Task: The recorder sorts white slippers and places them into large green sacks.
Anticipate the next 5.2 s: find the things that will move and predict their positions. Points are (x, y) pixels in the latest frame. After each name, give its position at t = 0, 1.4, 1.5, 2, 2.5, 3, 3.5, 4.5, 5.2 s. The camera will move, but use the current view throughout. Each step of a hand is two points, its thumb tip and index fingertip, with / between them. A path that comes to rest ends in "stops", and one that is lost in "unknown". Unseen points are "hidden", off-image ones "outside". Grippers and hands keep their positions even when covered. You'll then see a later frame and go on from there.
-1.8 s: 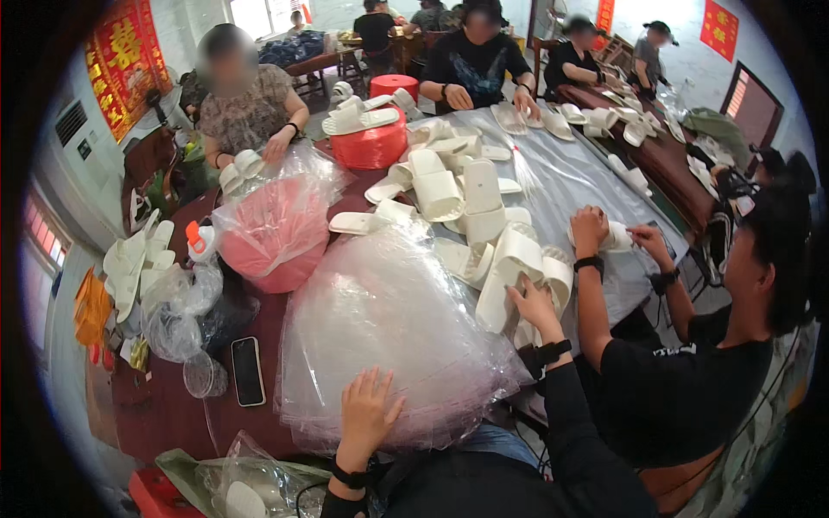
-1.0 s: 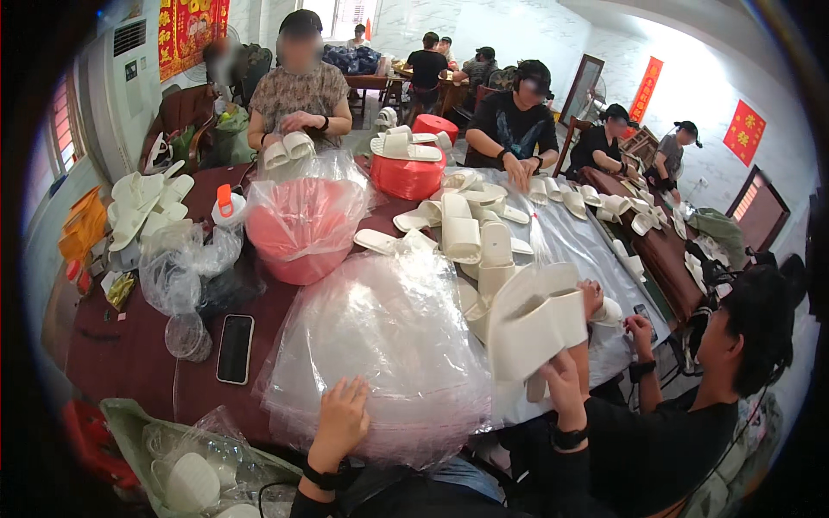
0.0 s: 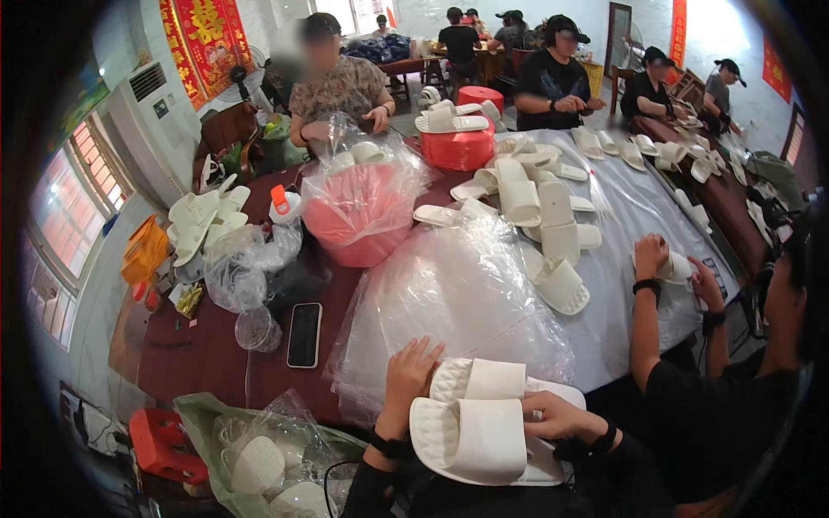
pair of white slippers: (490, 421) (511, 408) (513, 402) (491, 412) (527, 372) (507, 359) (504, 326) (526, 397) (546, 405)
clear plastic bag: (447, 317) (452, 322) (456, 318) (454, 314) (469, 313) (492, 324) (501, 281) (423, 389) (436, 282)
left hand: (438, 365)/(441, 344) (438, 370)/(438, 349) (435, 364)/(436, 343) (422, 351)/(425, 330) (445, 362)/(446, 337) (463, 383)/(475, 356) (494, 400)/(513, 378) (455, 384)/(464, 361) (488, 283)/(490, 303)
right hand: (515, 430)/(497, 415) (527, 438)/(513, 412) (527, 432)/(515, 406) (516, 436)/(498, 419) (532, 391)/(526, 370) (490, 398)/(497, 388) (493, 399)/(495, 383) (547, 419)/(533, 402) (574, 424)/(563, 409)

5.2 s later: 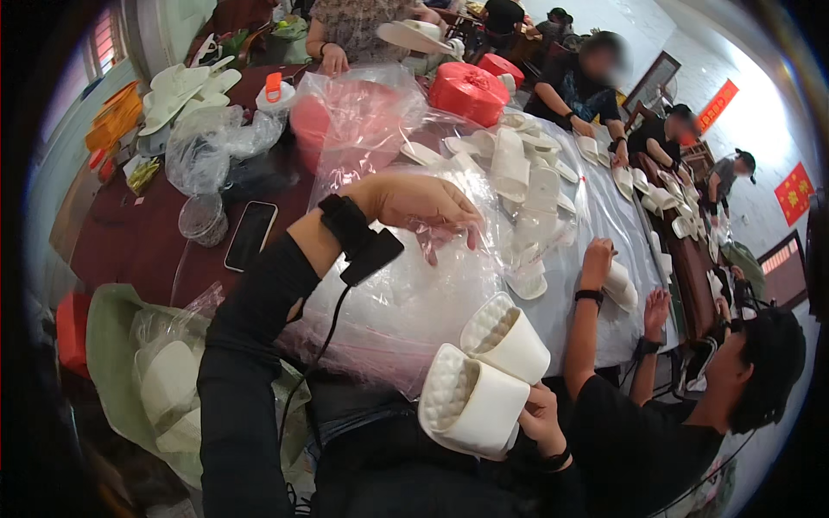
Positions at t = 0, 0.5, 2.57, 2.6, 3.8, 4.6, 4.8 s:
pair of white slippers: (490, 378) (485, 388) (443, 379) (443, 376) (492, 324) (424, 291) (377, 288)
clear plastic bag: (421, 214) (430, 263) (452, 249) (451, 249) (476, 266) (426, 256) (390, 280)
left hand: (483, 231)/(475, 253) (443, 198)/(437, 210) (438, 264)/(449, 246) (435, 267)/(448, 249) (461, 344)/(501, 329) (389, 369)/(351, 311) (401, 401)/(400, 361)
right hand: (512, 406)/(505, 387) (504, 413)/(496, 393) (477, 401)/(466, 378) (477, 400)/(465, 378) (477, 349)/(483, 336) (444, 326)/(446, 300) (389, 327)/(390, 290)

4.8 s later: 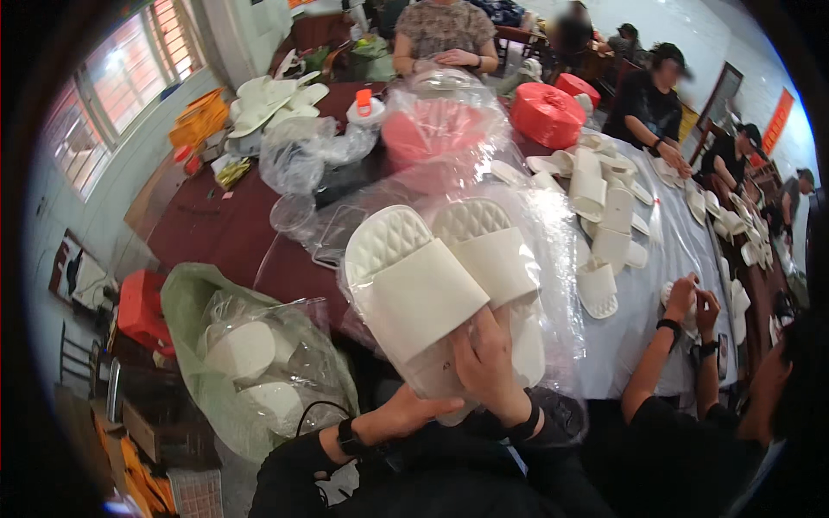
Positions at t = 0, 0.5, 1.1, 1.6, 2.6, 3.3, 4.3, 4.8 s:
pair of white slippers: (447, 291) (442, 311) (418, 293) (232, 334) (219, 326) (208, 351) (229, 340) (229, 340)
clear plastic bag: (460, 285) (460, 297) (436, 306) (237, 337) (227, 334) (217, 356) (237, 345) (237, 345)
left hand: (457, 399)/(461, 363) (456, 380)/(469, 357) (408, 351)/(424, 317) (229, 369)/(238, 350) (223, 358)/(228, 349) (188, 391)/(179, 374) (189, 334)/(179, 333) (204, 282)/(196, 277)
right hand: (455, 326)/(459, 293) (446, 331)/(454, 288) (516, 335)/(525, 306) (500, 326)/(500, 295) (501, 333)/(503, 302) (502, 332)/(505, 301) (497, 337)/(501, 306) (483, 342)/(489, 312)

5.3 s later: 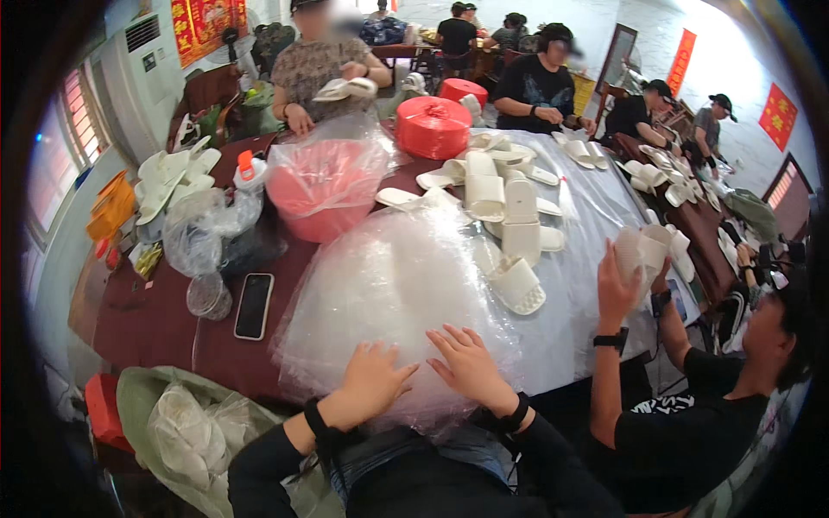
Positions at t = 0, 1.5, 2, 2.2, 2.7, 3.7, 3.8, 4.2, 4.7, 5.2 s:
pair of white slippers: (519, 256) (504, 274) (513, 287) (523, 295) (568, 278) (486, 384) (492, 397) (469, 411) (458, 403) (488, 357)
left hand: (409, 394)/(421, 368) (407, 400)/(396, 363) (416, 407)/(397, 360) (417, 403)/(399, 359) (401, 383)/(399, 360) (406, 349)/(406, 334) (409, 342)/(410, 332) (413, 347)/(406, 348) (417, 356)/(420, 333) (425, 371)/(431, 332)
right hand: (434, 360)/(434, 333) (505, 293)/(512, 279) (516, 308)/(527, 293) (523, 309)/(538, 300) (587, 278)/(581, 283) (535, 377)/(499, 383) (539, 382)/(505, 389) (516, 393)/(489, 409) (498, 395)/(480, 401) (537, 362)/(512, 358)

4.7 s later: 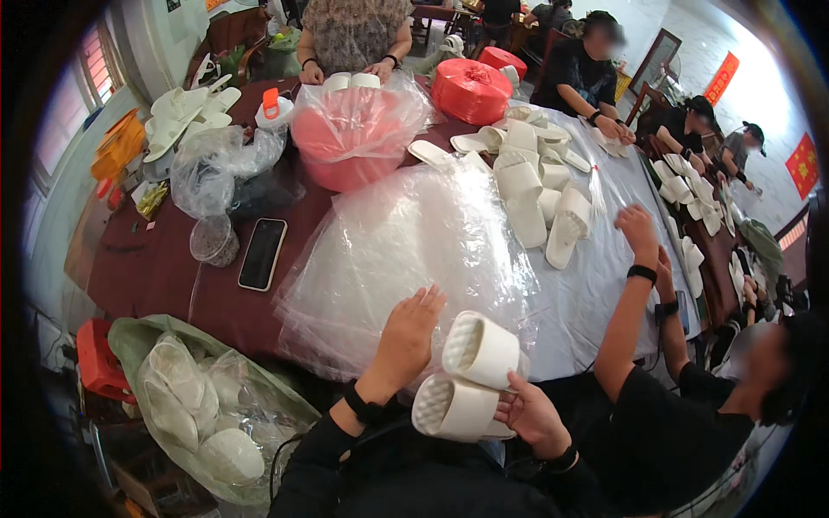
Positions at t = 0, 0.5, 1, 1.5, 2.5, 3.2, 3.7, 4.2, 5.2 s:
pair of white slippers: (469, 379) (506, 336) (495, 321) (484, 270) (429, 258) (428, 262) (429, 260) (418, 255) (423, 279)
clear plastic bag: (421, 265) (408, 280) (423, 279) (474, 251) (427, 275) (427, 277) (430, 282) (421, 279) (433, 301)
left hand: (435, 326)/(442, 302) (442, 342)/(455, 303) (454, 343)/(465, 308) (461, 376)/(488, 346) (401, 311)/(411, 308) (401, 313)/(408, 306) (411, 317)/(416, 310) (423, 327)/(421, 311) (439, 339)/(454, 341)
right hand: (511, 377)/(490, 380) (554, 348)/(530, 340) (534, 345)/(506, 332) (514, 311)/(507, 298) (442, 276)/(432, 262) (421, 332)/(417, 301) (466, 325)/(468, 298) (464, 310)/(473, 283) (506, 344)/(502, 310)

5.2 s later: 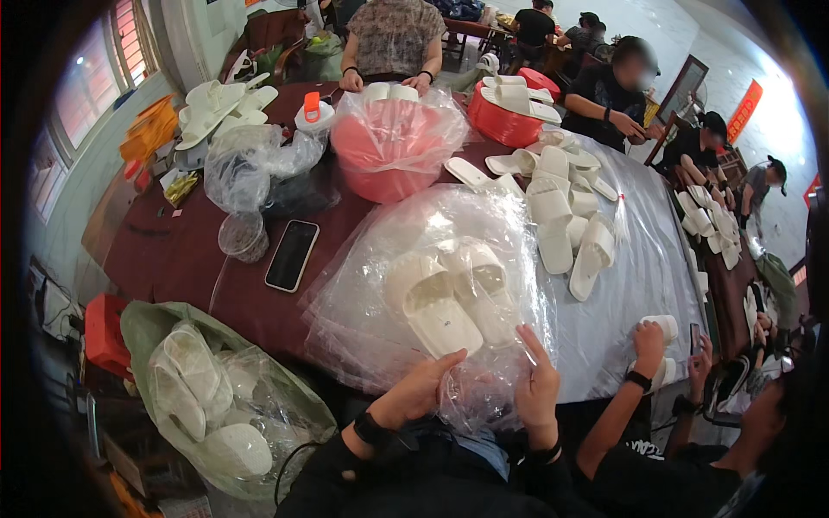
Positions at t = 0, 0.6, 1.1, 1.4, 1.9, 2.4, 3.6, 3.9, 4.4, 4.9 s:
pair of white slippers: (453, 295) (304, 312) (180, 372) (170, 376) (176, 368) (175, 365) (182, 374) stops
clear plastic bag: (460, 317) (332, 330) (194, 379) (187, 387) (192, 375) (193, 393) (199, 385) stops
left hand: (462, 355)/(474, 358) (408, 382)/(418, 355) (218, 384)/(227, 370) (193, 392)/(202, 376) (194, 376)/(201, 358) (195, 405)/(205, 391) outside outside outside outside
right hand: (526, 364)/(525, 331) (445, 411)/(431, 394) (406, 428)/(381, 412) (444, 398)/(438, 373) (433, 382)/(437, 349) (445, 369)/(457, 319) (283, 425)/(236, 400) (290, 403)/(246, 379) (292, 400)/(250, 376) (288, 385)/(251, 363)

